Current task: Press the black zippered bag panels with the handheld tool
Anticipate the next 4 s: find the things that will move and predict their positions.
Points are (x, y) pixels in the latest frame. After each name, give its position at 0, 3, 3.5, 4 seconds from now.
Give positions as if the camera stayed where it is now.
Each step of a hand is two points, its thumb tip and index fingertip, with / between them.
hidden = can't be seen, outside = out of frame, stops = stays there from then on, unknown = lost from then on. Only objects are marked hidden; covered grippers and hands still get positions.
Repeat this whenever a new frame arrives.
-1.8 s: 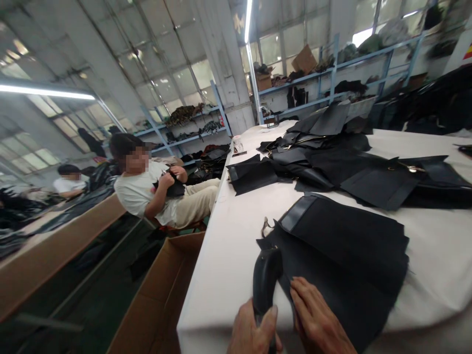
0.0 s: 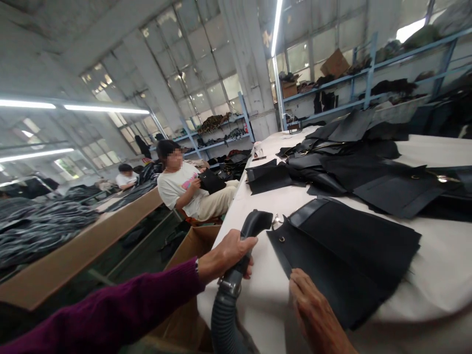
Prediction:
black curved handheld tool with hose: (248, 236) hidden hidden (251, 260)
black bag panel with gold zipper: (343, 254) (302, 225) stops
right hand: (302, 299)/(285, 291) (271, 250)/(264, 258) (282, 239)/(286, 242) (297, 242)/(300, 237)

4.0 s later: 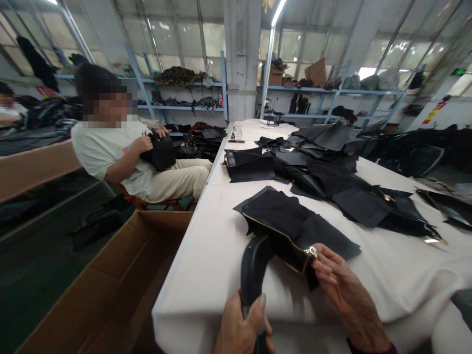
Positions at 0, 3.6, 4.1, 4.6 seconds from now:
black curved handheld tool with hose: (253, 275) hidden hidden (267, 282)
black bag panel with gold zipper: (295, 228) (300, 235) (301, 240) (302, 253)
right hand: (319, 259)/(317, 250) (285, 258)/(278, 247) (286, 236)/(284, 246) (289, 252)/(288, 264)

